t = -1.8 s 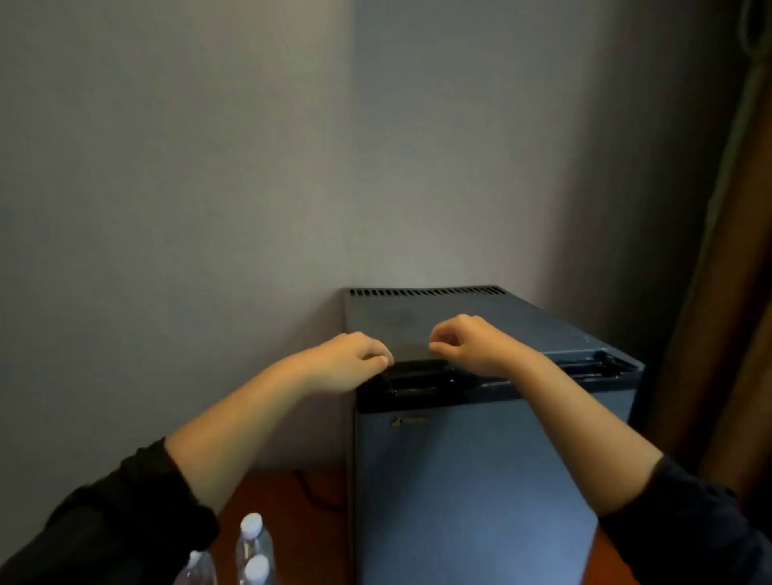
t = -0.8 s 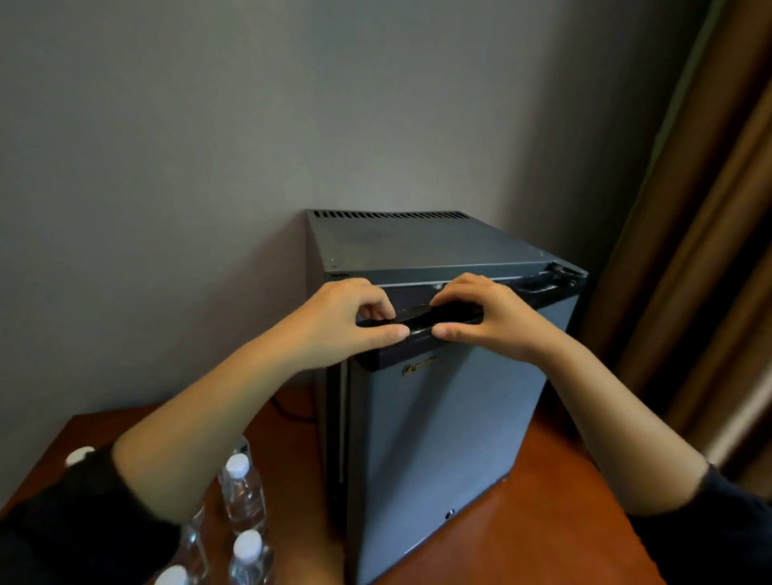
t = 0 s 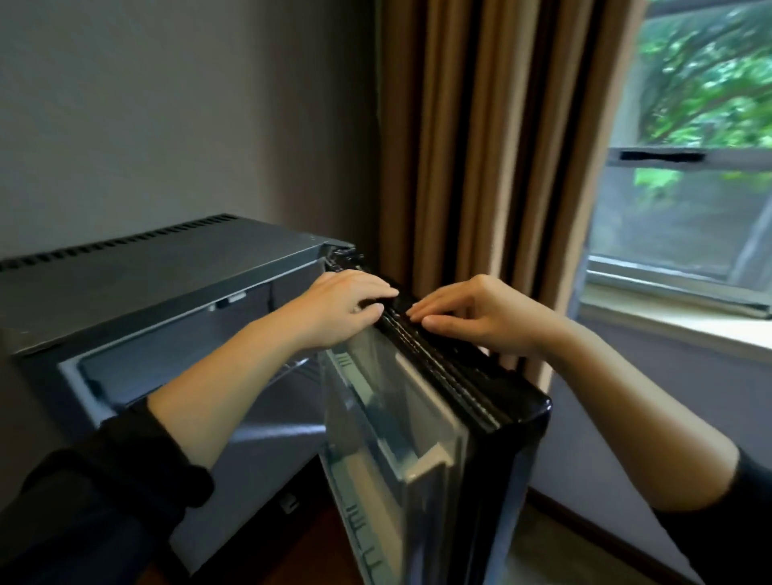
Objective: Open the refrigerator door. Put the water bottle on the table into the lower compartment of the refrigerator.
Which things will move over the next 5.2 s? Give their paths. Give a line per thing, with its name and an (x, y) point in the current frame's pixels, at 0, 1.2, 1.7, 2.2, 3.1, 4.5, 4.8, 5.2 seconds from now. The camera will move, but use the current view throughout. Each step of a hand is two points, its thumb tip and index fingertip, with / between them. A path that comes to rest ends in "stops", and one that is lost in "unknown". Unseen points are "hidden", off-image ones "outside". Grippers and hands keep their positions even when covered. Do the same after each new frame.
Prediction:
mini refrigerator door: (416, 446) (456, 362) (457, 360) (380, 356) stops
clear water bottle with white cap: outside outside outside outside outside outside outside (322, 559)
left hand: (384, 302)/(401, 288) (465, 263)/(456, 245) (422, 270)/(419, 246) (237, 383)/(233, 382) outside outside outside (321, 549)/(297, 531)
right hand: (421, 323)/(407, 318) (489, 259)/(498, 252) (442, 262)/(440, 241) (294, 351)/(291, 349) outside outside outside (298, 547)/(278, 528)

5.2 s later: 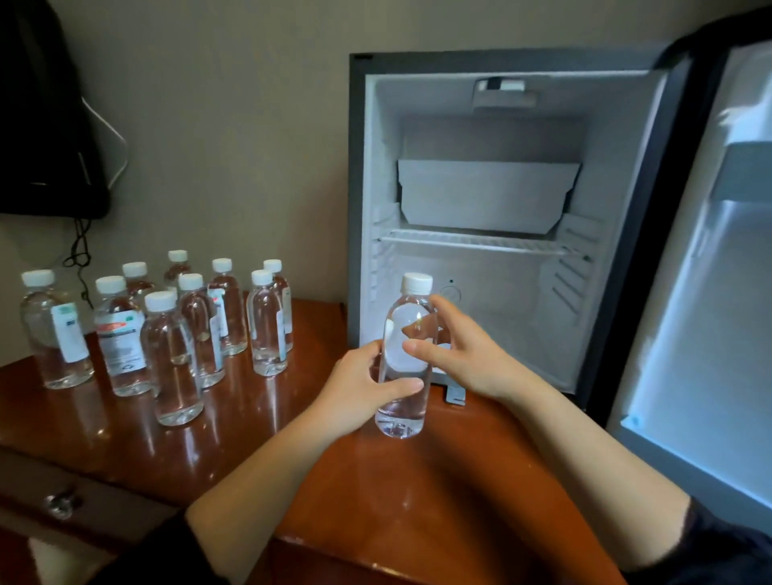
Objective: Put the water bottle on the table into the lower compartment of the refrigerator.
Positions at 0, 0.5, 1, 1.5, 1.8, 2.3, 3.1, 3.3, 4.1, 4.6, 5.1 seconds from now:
clear water bottle with white cap: (408, 357) (428, 305) (411, 287) (405, 275) stops
clear water bottle with white cap: (171, 359) (171, 359) (171, 359) (171, 359) (171, 359) (171, 359) (171, 359) (166, 362) (219, 367) (362, 333) (407, 307)
left hand: (425, 382)/(419, 345) (421, 328)/(427, 307) (410, 321)/(399, 294) (413, 309)/(394, 284) (413, 308)/(394, 282) (404, 323)/(401, 306) (180, 385)/(170, 353) (170, 386)/(142, 351) (237, 391)/(220, 360) (374, 357)/(361, 331) (411, 323)/(391, 296)
right hand: (404, 341)/(404, 309) (416, 300)/(432, 271) (402, 285)/(412, 266) (397, 271)/(415, 261) (397, 268)/(415, 260) (403, 289)/(412, 282) (208, 343)/(213, 325) (160, 325)/(169, 289) (196, 320)/(205, 306) (349, 325)/(354, 289) (395, 298)/(408, 267)

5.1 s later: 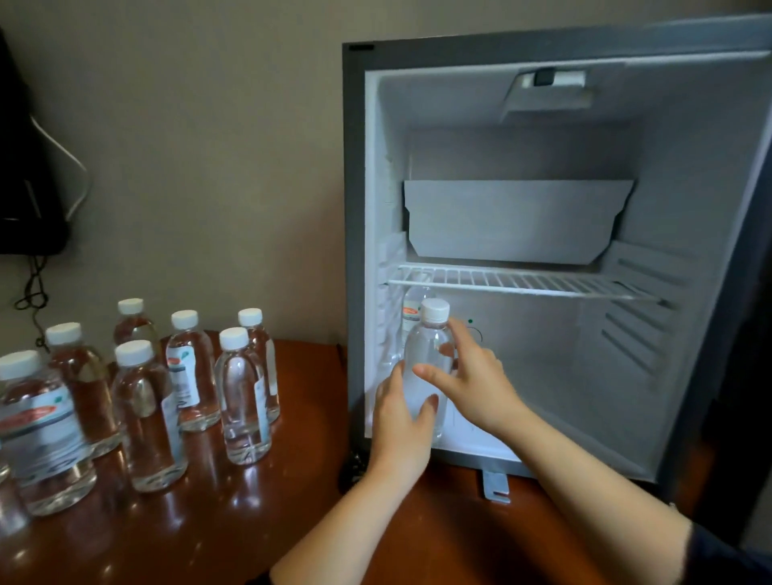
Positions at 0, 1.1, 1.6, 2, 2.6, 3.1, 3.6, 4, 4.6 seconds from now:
clear water bottle with white cap: (428, 372) (413, 338) stops
clear water bottle with white cap: (241, 397) (241, 397) (241, 397) (241, 397) (233, 395) (246, 422) (369, 425) (462, 388) (485, 368)
left hand: (435, 394)/(405, 354) (430, 379)/(403, 346) (384, 418)/(391, 403) (269, 440)/(268, 413) (252, 425)/(235, 392) (268, 454)/(259, 406) (395, 461)/(371, 417) (497, 417)/(452, 365) (490, 395)/(465, 360)
right hand: (414, 363)/(427, 318) (403, 329)/(426, 291) (384, 375)/(391, 379) (276, 394)/(282, 389) (215, 344)/(232, 322) (237, 353)/(234, 330) (354, 394)/(364, 340) (447, 370)/(463, 325) (473, 357)/(491, 318)

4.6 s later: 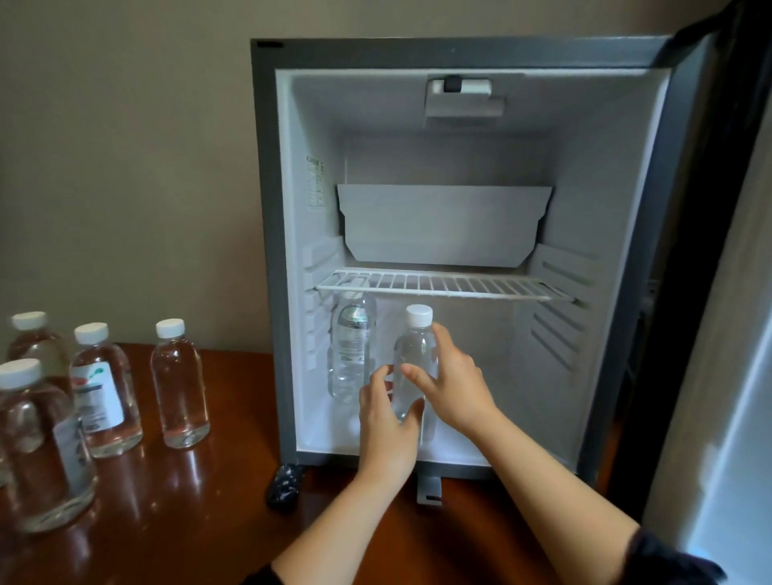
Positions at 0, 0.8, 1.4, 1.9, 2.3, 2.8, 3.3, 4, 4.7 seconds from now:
clear water bottle with white cap: (415, 372) (393, 328) stops
clear water bottle with white cap: (39, 446) (39, 446) (39, 446) (39, 446) (39, 446) (32, 445) (42, 445) (238, 415) (386, 383)
left hand: (421, 398)/(397, 364) (406, 366)/(379, 340) (393, 393)/(392, 373) (263, 441)/(276, 426) (56, 492)/(63, 473) (24, 474)/(9, 429) (45, 476)/(44, 449) (255, 450)/(240, 417) (397, 408)/(378, 365)
right hand: (402, 360)/(421, 321) (384, 319)/(406, 300) (400, 360)/(407, 356) (305, 412)/(309, 410) (103, 457)/(119, 444) outside/(21, 362) (21, 368)/(37, 346) (216, 360)/(221, 316) (373, 379)/(386, 339)

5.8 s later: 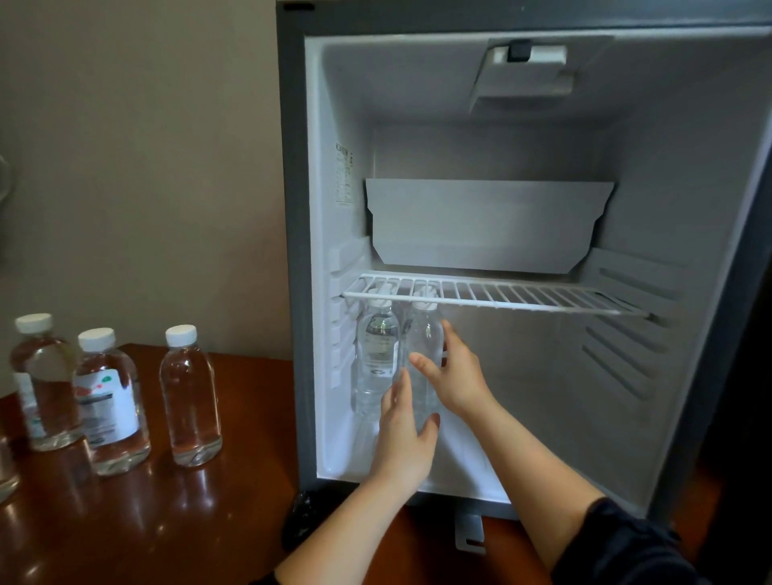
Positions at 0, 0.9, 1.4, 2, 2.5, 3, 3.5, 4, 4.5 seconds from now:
clear water bottle with white cap: outside outside outside outside outside outside (275, 507) (442, 424) (490, 385)
left hand: (435, 407)/(403, 358) (243, 482)/(253, 446) outside outside outside outside (297, 542)/(290, 473) (453, 444)/(438, 396) (500, 419)/(467, 362)
right hand: (409, 354)/(437, 320) (292, 455)/(299, 454) outside/(6, 522) outside outside outside (240, 490)/(250, 436) (418, 403)/(427, 368) (471, 369)/(483, 348)

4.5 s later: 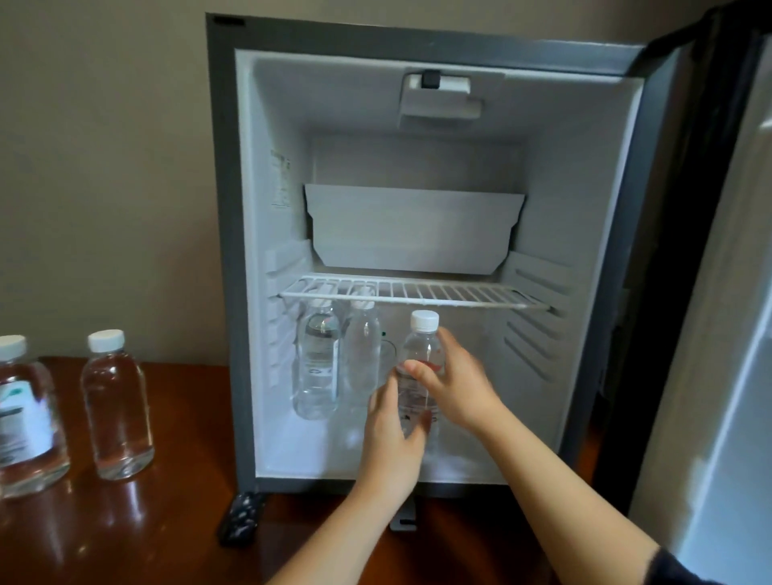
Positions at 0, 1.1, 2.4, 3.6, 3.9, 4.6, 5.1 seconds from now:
clear water bottle with white cap: (421, 376) (402, 337) (391, 342) stops
clear water bottle with white cap: (116, 405) (116, 405) (116, 405) (100, 434) (105, 444) (312, 437) (413, 411)
left hand: (429, 406)/(400, 356) (424, 386)/(391, 347) (38, 476)/(44, 442) (85, 468)/(84, 423) (116, 483)/(106, 433) (339, 474)/(312, 411) (433, 438)/(401, 384)
right hand: (402, 361)/(414, 342) (388, 327)/(403, 316) (96, 435)/(105, 419) (62, 366)/(89, 340) (59, 358)/(74, 338) (277, 423)/(297, 358) (389, 402)/(405, 349)

